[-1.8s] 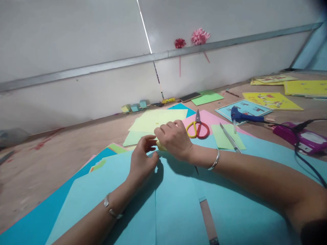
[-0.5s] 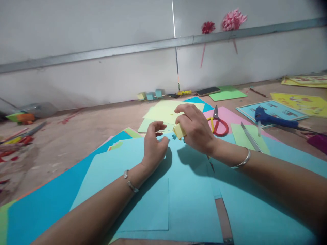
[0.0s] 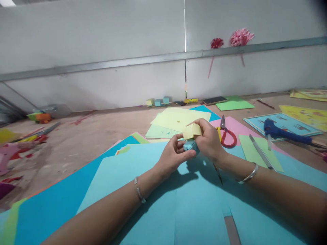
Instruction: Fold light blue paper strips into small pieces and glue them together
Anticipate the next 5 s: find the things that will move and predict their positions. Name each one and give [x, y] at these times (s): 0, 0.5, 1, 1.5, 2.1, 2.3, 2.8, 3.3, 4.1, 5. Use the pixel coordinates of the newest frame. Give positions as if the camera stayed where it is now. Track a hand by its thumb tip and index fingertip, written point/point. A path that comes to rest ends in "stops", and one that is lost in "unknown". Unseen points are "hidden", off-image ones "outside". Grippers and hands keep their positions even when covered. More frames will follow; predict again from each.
yellow paper cube: [192, 131] [186, 126] [184, 129] [182, 130] [182, 133] [181, 134] [187, 133] [180, 134] [183, 141] [180, 141]
light blue paper wheeled base: [190, 145] [180, 140] [175, 135] [174, 135] [175, 136] [177, 139] [183, 140] [183, 143] [185, 151] [182, 151]
left hand: [197, 151]/[188, 137] [182, 140]/[177, 136] [177, 136]/[171, 133] [174, 133]/[170, 133] [176, 135]/[170, 136] [171, 135]/[172, 135] [176, 136]/[174, 135] [175, 141]/[174, 135] [178, 143]/[180, 139] [178, 141]/[180, 139]
right hand: [194, 135]/[190, 129] [184, 131]/[181, 126] [182, 131]/[180, 121] [182, 132]/[180, 123] [182, 135]/[181, 125] [183, 134]/[180, 126] [185, 131]/[183, 130] [183, 138]/[181, 124] [185, 140]/[182, 131] [183, 137]/[183, 137]

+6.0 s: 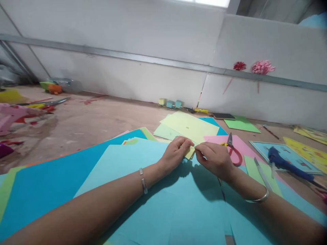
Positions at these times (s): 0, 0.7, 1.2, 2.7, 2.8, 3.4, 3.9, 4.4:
yellow paper cube: [190, 152] [189, 155] [191, 153] [185, 152] [185, 153] [189, 153] [186, 158] [189, 155]
light blue paper wheeled base: hidden hidden [187, 161] [182, 162] [181, 162] [182, 165] [183, 168] [187, 165]
left hand: [191, 140]/[193, 147] [194, 142]/[190, 149] [191, 141]/[195, 147] [182, 143]/[187, 138] [182, 143]/[187, 138] [200, 149]/[199, 142] [187, 137]/[189, 135] [177, 132]/[177, 131]
right hand: [198, 149]/[197, 155] [195, 152]/[195, 157] [198, 150]/[200, 156] [194, 152]/[190, 146] [192, 155]/[188, 148] [190, 156]/[195, 158] [189, 161]/[184, 150] [190, 160]/[185, 149]

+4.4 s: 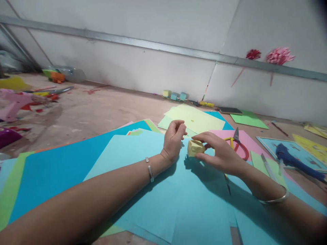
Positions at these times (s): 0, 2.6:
yellow paper cube: [195, 148] [189, 97]
light blue paper wheeled base: [193, 158] [189, 102]
right hand: [196, 153]/[191, 141] [191, 93]/[193, 90]

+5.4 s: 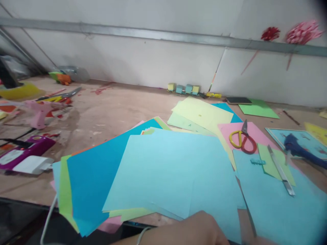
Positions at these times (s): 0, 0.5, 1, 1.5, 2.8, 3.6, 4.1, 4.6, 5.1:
small light blue paper sheet: [171, 194] [171, 194] [171, 194] [171, 194] [249, 194] [217, 164] [206, 174] [207, 169] [198, 176]

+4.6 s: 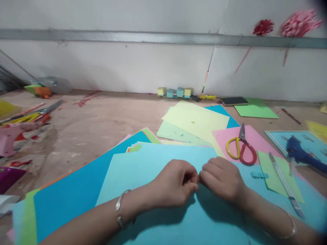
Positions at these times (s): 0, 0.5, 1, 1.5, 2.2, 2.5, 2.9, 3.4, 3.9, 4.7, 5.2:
small light blue paper sheet: [199, 197] [192, 199] [190, 186] [190, 183] [190, 181] [190, 181] [190, 182] stops
left hand: [200, 192]/[194, 194] [174, 206]/[173, 188] [175, 193]/[177, 185] [170, 184]/[173, 194] [170, 181]/[174, 191] [173, 180]/[175, 190] [176, 183]/[173, 193] [175, 187]/[171, 196] [174, 186]/[170, 195] [176, 191]/[172, 200] [190, 213]/[185, 189]
right hand: [202, 172]/[207, 183] [209, 203]/[208, 190] [207, 185]/[208, 191] [204, 185]/[206, 196] [206, 187]/[205, 194] [205, 181]/[206, 190] [205, 184]/[206, 194] [205, 189]/[207, 199] [205, 191]/[207, 200] [210, 191]/[209, 201] [206, 197]/[193, 183]

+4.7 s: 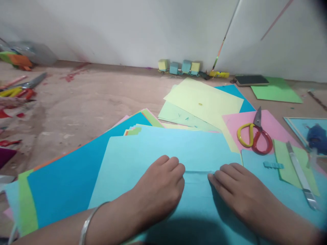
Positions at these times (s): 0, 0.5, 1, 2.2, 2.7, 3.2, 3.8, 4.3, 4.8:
small light blue paper sheet: [197, 174] [196, 173] [200, 173] [198, 171] [198, 176] [200, 182] [206, 179] [204, 171] [200, 172]
left hand: [180, 179]/[175, 188] [194, 200]/[190, 177] [180, 174]/[170, 183] [180, 169]/[181, 176] [177, 173]/[179, 180] [188, 199]/[182, 177] [183, 174]/[183, 179] [183, 169]/[179, 176] [184, 170]/[180, 175]
right hand: [219, 183]/[216, 191] [212, 186]/[199, 172] [237, 182]/[226, 180] [217, 173]/[213, 179] [219, 183]/[218, 193] [218, 178]/[214, 186] [216, 171]/[218, 179] [219, 181]/[215, 164] [221, 168]/[218, 171]

